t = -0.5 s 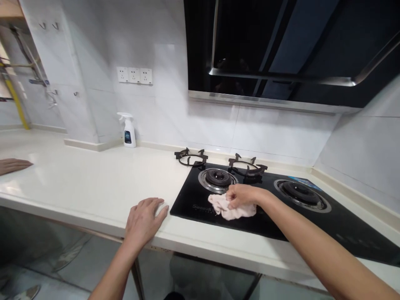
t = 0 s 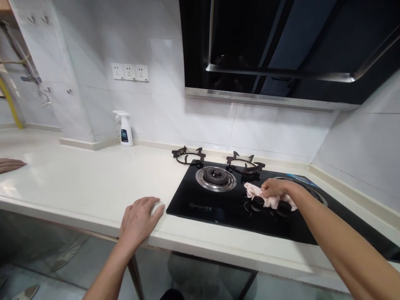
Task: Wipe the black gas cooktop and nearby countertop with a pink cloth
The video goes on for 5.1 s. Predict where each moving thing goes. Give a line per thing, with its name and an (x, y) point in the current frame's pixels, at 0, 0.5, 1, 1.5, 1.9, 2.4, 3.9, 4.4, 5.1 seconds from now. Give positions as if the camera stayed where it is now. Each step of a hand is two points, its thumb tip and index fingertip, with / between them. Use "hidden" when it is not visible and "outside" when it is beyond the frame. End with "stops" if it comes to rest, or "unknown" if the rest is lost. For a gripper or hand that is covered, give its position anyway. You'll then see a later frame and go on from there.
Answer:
pink cloth: (267, 198) (270, 200) (291, 208) (311, 254) (288, 242) (284, 232) hidden hidden (232, 194)
right hand: (258, 200)/(266, 197) (263, 202)/(269, 198) (280, 198)/(285, 203) (287, 227)/(290, 234) (273, 209)/(271, 212) (264, 192)/(264, 198) unknown

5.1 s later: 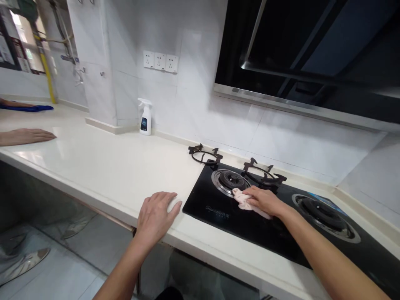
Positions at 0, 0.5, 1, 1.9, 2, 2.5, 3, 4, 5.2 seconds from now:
pink cloth: (250, 203) (218, 204) (211, 218) (210, 189) (207, 183) (204, 176) (204, 212) (326, 285) hidden
left hand: (178, 202)/(176, 196) (178, 203)/(177, 199) (179, 201)/(176, 194) (180, 204)/(178, 199) (180, 205)/(179, 199) (179, 206)/(177, 197) (172, 198)/(172, 189) (179, 201)/(175, 198) (192, 194)/(189, 188)
right hand: (251, 199)/(242, 196) (192, 197)/(188, 190) (211, 217)/(207, 207) (202, 183)/(206, 182) (199, 177)/(204, 177) (195, 176)/(198, 173) (175, 214)/(178, 208) (327, 287)/(321, 281) unknown

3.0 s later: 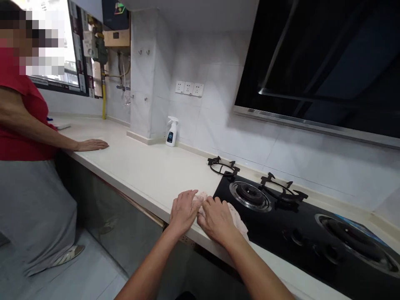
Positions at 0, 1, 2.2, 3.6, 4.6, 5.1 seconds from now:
pink cloth: (226, 215) outside hidden (275, 221) (237, 204) (235, 196)
left hand: (199, 199)/(198, 192) (204, 203)/(200, 201) (214, 198)/(211, 194) (231, 196)/(232, 192) (222, 176)/(224, 180) (224, 178)/(226, 179)
right hand: (201, 214)/(203, 209) outside unknown

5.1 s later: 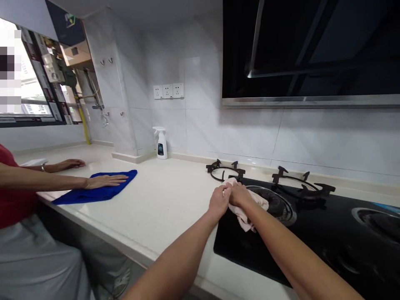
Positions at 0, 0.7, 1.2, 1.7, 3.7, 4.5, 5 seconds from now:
pink cloth: (245, 207) (323, 278) (301, 230) (290, 203) (247, 186) (282, 195) (295, 211)
left hand: (228, 189)/(230, 188) (229, 190)/(231, 199) (232, 192)/(234, 201) (241, 199)/(240, 202) (229, 190)/(230, 193) (235, 191)/(234, 194) (235, 191)/(235, 194)
right hand: (224, 195)/(227, 187) (292, 235)/(291, 230) (276, 207)/(279, 201) (261, 190)/(261, 186) (245, 180)/(246, 184) (274, 185)/(279, 192) (291, 206)/(287, 206)

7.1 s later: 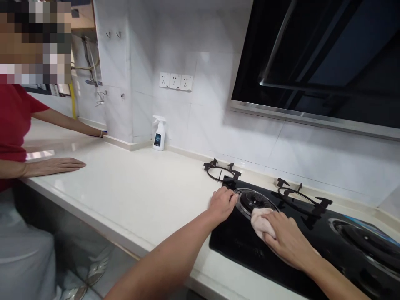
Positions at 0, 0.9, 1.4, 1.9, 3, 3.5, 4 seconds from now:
pink cloth: (266, 227) (242, 205) (242, 213) (289, 242) (269, 202) (275, 213) (284, 227)
left hand: (236, 195)/(234, 201) (229, 189)/(229, 190) (228, 190)/(229, 192) (230, 191)/(231, 196) (239, 199)/(238, 203) stops
right hand: (266, 231)/(261, 220) (224, 194)/(228, 189) (237, 208)/(237, 205) (278, 219)/(279, 220) (254, 188)/(259, 187) unknown

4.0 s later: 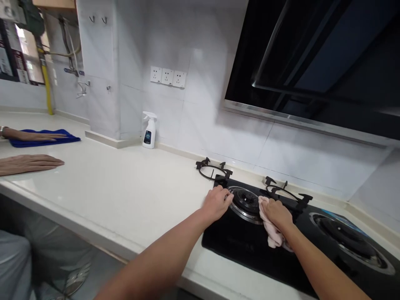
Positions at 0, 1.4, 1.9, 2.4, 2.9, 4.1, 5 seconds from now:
pink cloth: (271, 223) (247, 221) (231, 204) (233, 200) (243, 229) (278, 241) (289, 244)
left hand: (231, 195)/(230, 200) (225, 195)/(225, 199) (222, 191)/(222, 185) (220, 190)/(221, 187) (212, 188)/(210, 189) (215, 197)/(213, 194) (300, 251)/(290, 225)
right hand: (263, 206)/(265, 210) (229, 200)/(229, 200) (216, 186)/(220, 185) (217, 186)/(216, 185) (233, 221)/(231, 217) (265, 220)/(262, 216) (329, 205)/(309, 205)

